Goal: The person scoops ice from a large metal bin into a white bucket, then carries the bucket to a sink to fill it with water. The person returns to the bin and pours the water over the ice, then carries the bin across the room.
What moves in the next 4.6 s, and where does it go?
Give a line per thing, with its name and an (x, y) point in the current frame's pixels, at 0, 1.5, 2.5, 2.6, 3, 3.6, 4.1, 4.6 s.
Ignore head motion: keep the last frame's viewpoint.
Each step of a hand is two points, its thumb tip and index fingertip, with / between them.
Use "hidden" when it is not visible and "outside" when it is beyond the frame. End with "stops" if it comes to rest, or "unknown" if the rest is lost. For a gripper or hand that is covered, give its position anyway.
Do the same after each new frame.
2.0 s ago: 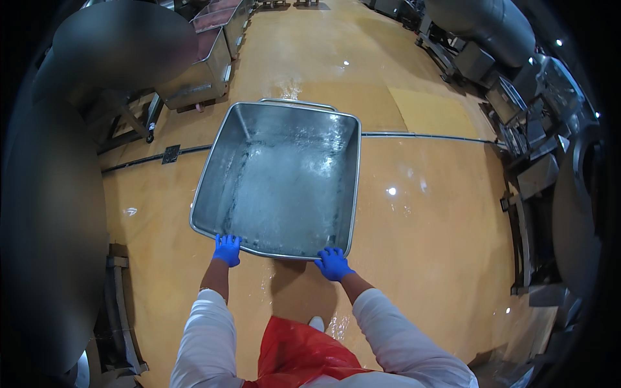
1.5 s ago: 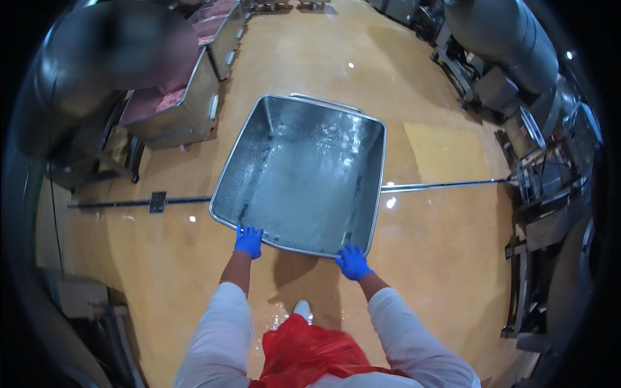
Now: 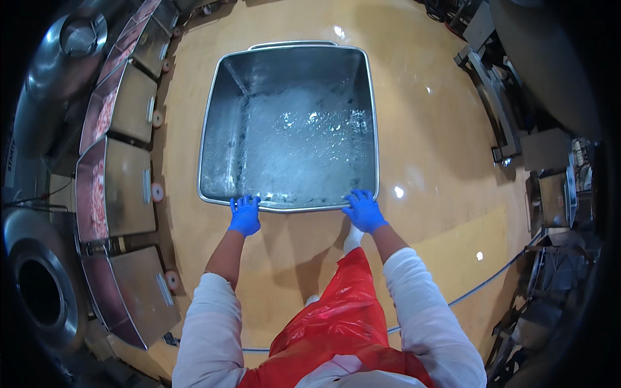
stainless steel wheeled bin: (289, 131) outside outside outside outside outside outside outside
left hand: (254, 220)/(257, 200) outside outside outside outside outside outside outside
right hand: (343, 212)/(346, 199) outside/(340, 1) outside outside outside outside outside outside

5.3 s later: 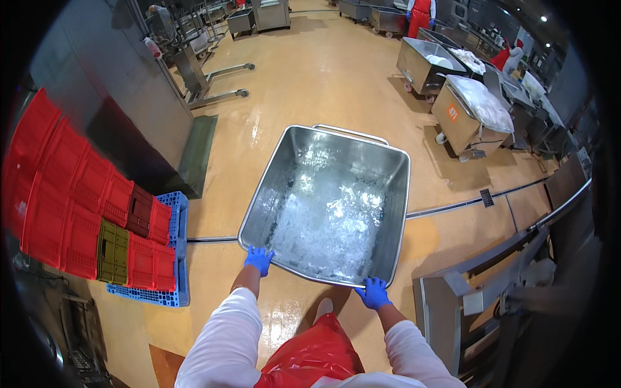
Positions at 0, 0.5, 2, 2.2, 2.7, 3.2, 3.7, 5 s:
stainless steel wheeled bin: (328, 206) (348, 125) (371, 47) (371, 43) (367, 41) (369, 37) (361, 32) (334, 9)
white plastic bucket: (440, 62) (440, 62) (440, 62) (440, 62) (440, 62) (436, 67) (435, 43) (296, 22)
left hand: (264, 266)/(272, 251) (295, 182)/(302, 170) (368, 80)/(365, 77) (367, 76)/(364, 72) (361, 64)/(359, 62) (363, 54)/(361, 54) (371, 54)/(369, 53) (308, 59)/(309, 63)
right hand: (355, 289)/(367, 278) (376, 196)/(383, 194) (387, 75)/(388, 78) (391, 68)/(389, 69) (439, 70)/(438, 68) (442, 75)/(441, 75) (431, 54)/(437, 52) (305, 17)/(306, 18)

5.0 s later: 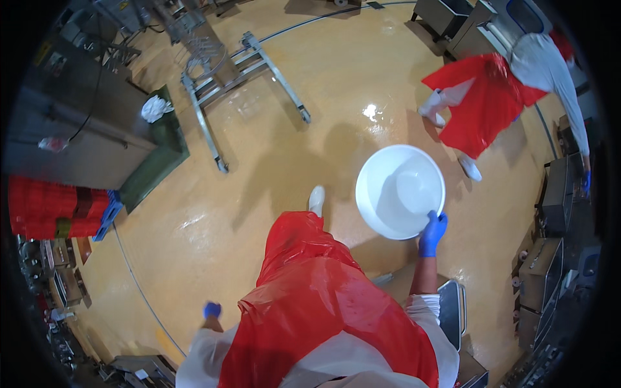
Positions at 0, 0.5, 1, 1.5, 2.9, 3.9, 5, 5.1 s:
white plastic bucket: (401, 192) (422, 176) (391, 76) (361, 18) outside (147, 13) (84, 78) (85, 88)
left hand: (219, 304)/(214, 307) (256, 108)/(254, 106) (280, 142)/(280, 152) (261, 51)/(260, 57) (190, 2)/(189, 4) (140, 43)/(140, 45) (121, 68)/(122, 71) (125, 63)/(126, 66)
right hand: (431, 212)/(434, 211) (431, 169)/(427, 182) (398, 66)/(398, 74) (368, 6)/(373, 13) outside (150, 6)/(152, 5) (93, 74)/(88, 76) (94, 83)/(90, 85)

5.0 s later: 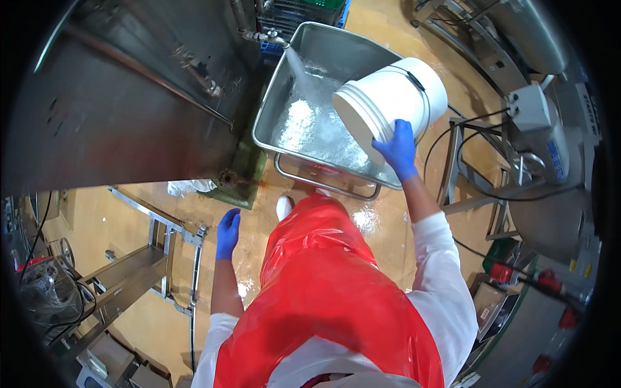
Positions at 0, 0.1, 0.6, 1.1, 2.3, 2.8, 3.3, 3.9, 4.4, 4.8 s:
white plastic bucket: (391, 107) (379, 94) (357, 115) (350, 131) (199, 362) outside outside outside (125, 383) (104, 364)
left hand: (237, 217)/(237, 211) (232, 233)/(231, 228) (313, 346)/(314, 347) (294, 290)/(294, 292) (227, 386)/(223, 377) outside outside outside outside (112, 374)/(112, 369)
right hand: (375, 141)/(395, 123) (367, 126)/(382, 109) (341, 141)/(349, 126) (375, 124)/(375, 121) (187, 341)/(184, 333) (170, 383)/(173, 379) outside outside (121, 378)/(119, 372) (103, 362)/(102, 357)

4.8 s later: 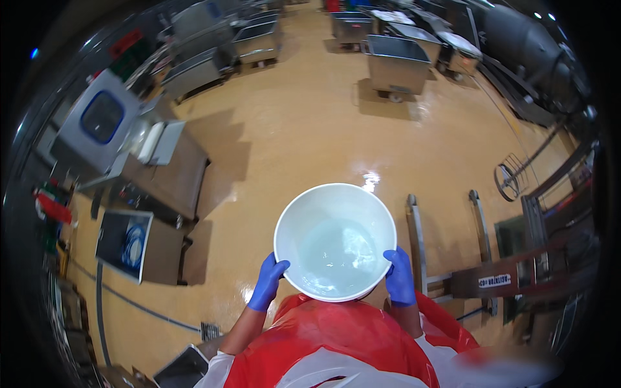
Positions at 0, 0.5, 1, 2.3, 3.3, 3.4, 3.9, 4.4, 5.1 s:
white plastic bucket: (336, 242) (364, 139) (388, 87) (401, 48) (415, 39) (418, 38) (445, 51) (450, 73) (438, 78)
left hand: (286, 261)/(288, 253) (323, 140)/(330, 145) (354, 84)/(361, 93) (386, 51)/(392, 55) (404, 59)/(411, 60) (408, 59)/(414, 59) (384, 59)/(379, 58) (367, 59)/(364, 61) (360, 51)/(357, 52)
right hand: (387, 256)/(380, 245) (402, 147)/(400, 151) (413, 85)/(411, 94) (414, 38)/(411, 41) (404, 25)/(406, 28) (403, 25)/(406, 27) (456, 44)/(456, 49) (452, 69)/(455, 75) (441, 74)/(444, 78)

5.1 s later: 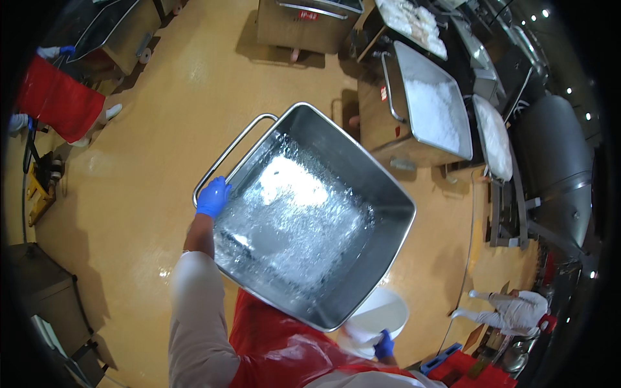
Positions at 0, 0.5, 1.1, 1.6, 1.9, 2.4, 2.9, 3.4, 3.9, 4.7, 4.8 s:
stainless steel wheeled bin: (306, 213) (288, 189) (268, 155) (277, 139) (274, 122) (282, 95) (291, 67) (296, 50) (301, 37) (300, 13) (300, 12)
white plastic bucket: (374, 321) (376, 306) (365, 197) (334, 182) (327, 175) (324, 151) (332, 106) (332, 83) (329, 63) (337, 36) (337, 34)
steel wheeled bin with red label: (307, 22) (307, 22) (307, 22) (307, 22) (307, 22) (307, 22) (307, 22) outside outside outside outside
left hand: (230, 187)/(221, 185) (288, 182)/(280, 166) (252, 259)/(247, 252) (219, 238)/(220, 232) (202, 209)/(204, 205) (198, 163)/(201, 161) (221, 122)/(223, 122) (225, 102)/(227, 100) (227, 82)/(228, 81) (245, 45)/(247, 45) (246, 43)/(248, 43)
right hand: (380, 332)/(380, 330) (400, 325)/(403, 326) (403, 227)/(400, 220) (358, 212)/(356, 207) (349, 206)/(342, 203) (343, 183)/(337, 181) (356, 130)/(351, 131) (352, 104)/(351, 108) (350, 82)/(349, 89) (355, 47)/(351, 53) (356, 45)/(352, 51)

